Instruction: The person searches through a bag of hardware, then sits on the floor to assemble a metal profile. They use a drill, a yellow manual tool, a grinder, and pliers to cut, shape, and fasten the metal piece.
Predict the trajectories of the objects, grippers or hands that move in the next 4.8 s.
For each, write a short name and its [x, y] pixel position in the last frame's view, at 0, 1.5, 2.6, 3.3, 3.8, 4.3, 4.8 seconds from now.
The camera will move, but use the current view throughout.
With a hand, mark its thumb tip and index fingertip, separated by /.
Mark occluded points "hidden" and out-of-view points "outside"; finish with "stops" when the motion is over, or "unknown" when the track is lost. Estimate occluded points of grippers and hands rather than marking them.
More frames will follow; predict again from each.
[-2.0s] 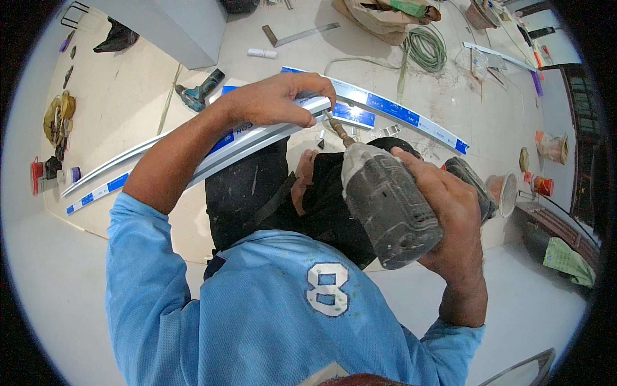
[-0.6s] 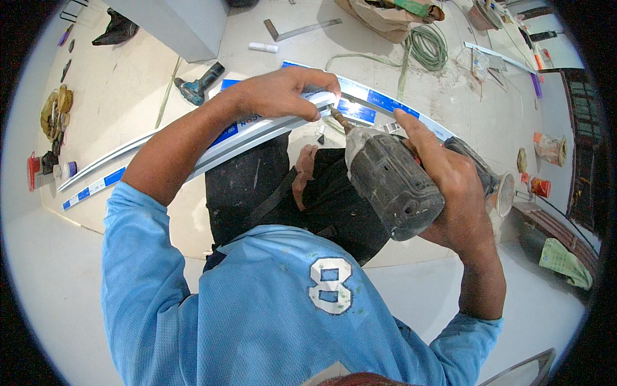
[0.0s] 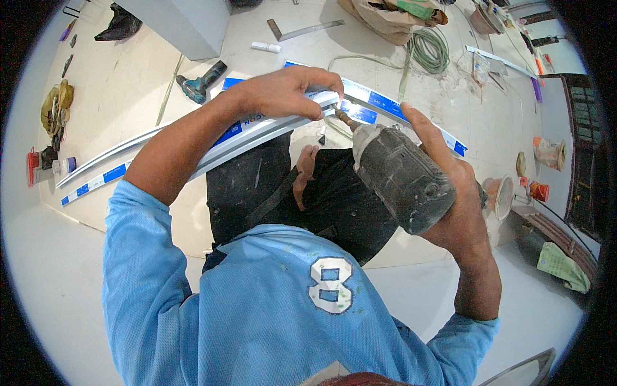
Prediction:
grey cordless drill: [401, 177] [401, 200] [447, 233] [400, 234] [397, 255] stops
aluminium profile with blue-white film: [245, 132] [246, 131] [250, 145] [273, 158] [353, 212] [301, 228] [302, 215]
yellow hand rivet gun: hidden hidden [408, 226] [408, 226] [395, 192] [517, 219] [505, 123]
left hand: [320, 119]/[343, 99] [318, 117]/[341, 97] [343, 130]/[365, 109] [373, 178]/[393, 155] [360, 234]/[395, 226] [391, 223]/[431, 189] [470, 89]/[463, 109]
right hand: [388, 192]/[406, 108] [385, 204]/[411, 131] [401, 228]/[434, 227] [365, 234]/[390, 240] [335, 194]/[349, 191] [396, 174]/[412, 177] [461, 138]/[486, 125]

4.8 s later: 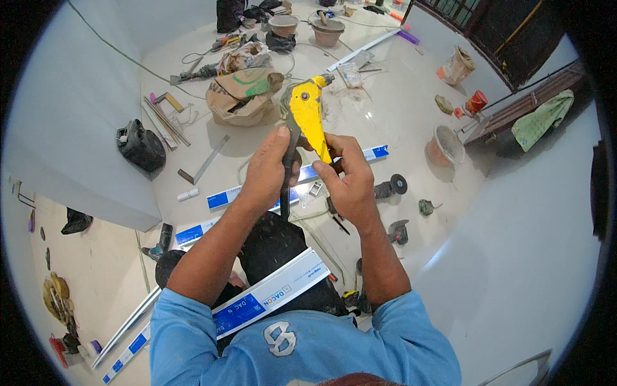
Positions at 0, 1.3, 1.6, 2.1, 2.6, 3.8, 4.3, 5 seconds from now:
yellow hand rivet gun: [308, 130] [296, 144] [297, 147] [289, 151] [286, 153] [163, 163] [110, 214] [111, 214]
left hand: [288, 130]/[304, 144] [295, 134]/[291, 140] [297, 136]/[289, 145] [291, 144]/[284, 147] [289, 148]/[283, 148] [156, 145]/[177, 137] [127, 190]/[135, 185] [129, 190]/[138, 185]
right hand: [315, 166]/[323, 138] [340, 98]/[343, 98] [341, 105]/[346, 107] [339, 124]/[346, 120] [337, 122]/[344, 117] [315, 208]/[319, 206] [295, 237]/[295, 236] [302, 239]/[301, 235]

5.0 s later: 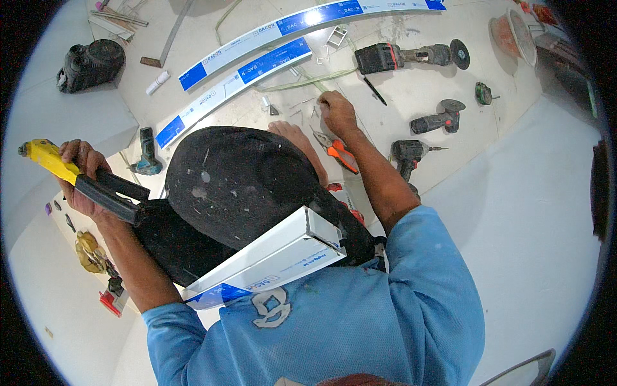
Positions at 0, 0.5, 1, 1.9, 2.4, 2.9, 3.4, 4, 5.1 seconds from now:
yellow hand rivet gun: [75, 176] [79, 174] [116, 119] [122, 109] [119, 113] [98, 130] [84, 155] [89, 169] [56, 163]
left hand: [54, 175]/[62, 155] [58, 174]/[67, 148] [83, 122]/[108, 96] [90, 112]/[120, 88] [85, 123]/[116, 86] [74, 137]/[98, 100] [56, 166]/[81, 104] [89, 202]/[92, 144] [60, 209]/[60, 124]
right hand: [321, 106]/[320, 101] [299, 124]/[310, 118] outside unknown

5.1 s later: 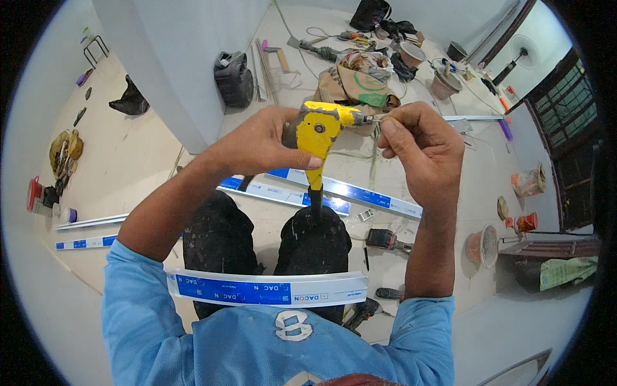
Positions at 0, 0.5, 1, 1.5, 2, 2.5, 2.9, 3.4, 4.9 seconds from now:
yellow hand rivet gun: [314, 152] [320, 151] [315, 151] [317, 154] [313, 153] [310, 153] [309, 154] [311, 156] [361, 101]
small silver blind rivet: [377, 121] [383, 125] [393, 125] [384, 123] [376, 121] [372, 123] [378, 126] [376, 131] hidden
left hand: [321, 169]/[314, 140] [322, 170]/[325, 146] [329, 169]/[325, 143] [328, 175]/[325, 149] [323, 174]/[323, 148] [318, 173]/[319, 150] [318, 172]/[317, 148] [319, 178]/[319, 154] [349, 116]/[351, 107]
right hand: [385, 124]/[383, 123] [389, 131]/[386, 128] [405, 128]/[400, 126] [376, 124]/[379, 124] [404, 129]/[386, 133] [389, 137]/[389, 129] [396, 137]/[394, 128] [384, 139]/[390, 136] [382, 111]/[386, 116]

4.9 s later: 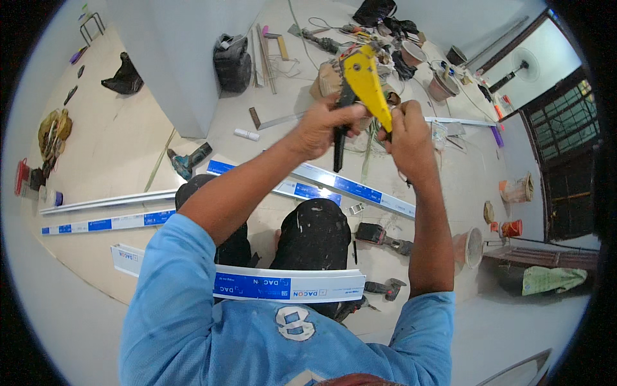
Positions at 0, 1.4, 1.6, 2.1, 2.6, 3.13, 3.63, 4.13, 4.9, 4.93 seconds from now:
aluminium profile with blue-white film: [249, 284] [249, 284] [249, 284] [249, 284] [249, 284] [249, 284] [249, 284] [249, 284] [249, 231] [244, 231]
yellow hand rivet gun: [371, 96] [337, 150] [338, 151] [348, 153] [347, 154] [346, 153] [354, 127] [382, 158] [426, 254] [415, 254]
small silver blind rivet: hidden [387, 112] [389, 112] [397, 120] [403, 120] [401, 119] hidden hidden hidden hidden
left hand: [358, 110]/[360, 101] [342, 138]/[339, 133] [344, 140]/[340, 134] [358, 150]/[350, 135] [358, 151]/[348, 137] [358, 148]/[348, 135] [364, 114]/[360, 104] [399, 119]/[404, 106] [320, 235]/[358, 185] [318, 234]/[356, 185]
right hand: [391, 109]/[393, 114] [404, 119]/[407, 116] [401, 119]/[407, 119] [400, 118]/[400, 125] [398, 123]/[403, 119] [399, 129]/[402, 118] [315, 172]/[375, 128] [372, 153]/[426, 117] [405, 298]/[413, 247] [396, 299]/[405, 250]

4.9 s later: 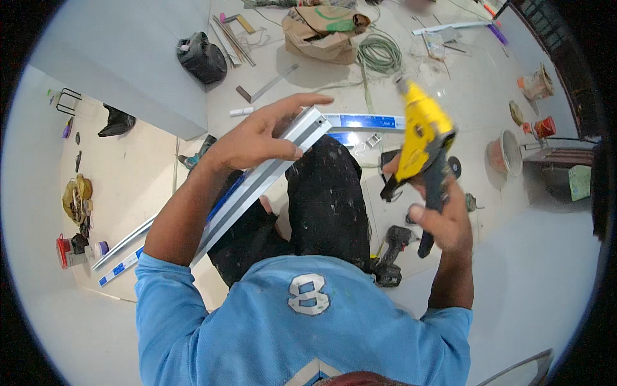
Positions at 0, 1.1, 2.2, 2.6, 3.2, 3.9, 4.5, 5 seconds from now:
yellow hand rivet gun: [420, 152] [362, 171] [358, 167] [359, 165] [351, 169] [338, 178] [343, 174] [334, 170]
left hand: [299, 161]/[327, 100] [292, 184]/[314, 158] [286, 188]/[323, 159] [289, 188]/[315, 164] [290, 189]/[319, 166] [279, 197]/[301, 177] [279, 190]/[302, 169] [281, 186]/[301, 164]
right hand: [414, 212]/[410, 152] [423, 201]/[375, 157] [413, 193]/[372, 153] [417, 189]/[373, 150] [404, 179]/[367, 152] [357, 201]/[345, 168] [363, 180]/[356, 162] [357, 189]/[352, 147]

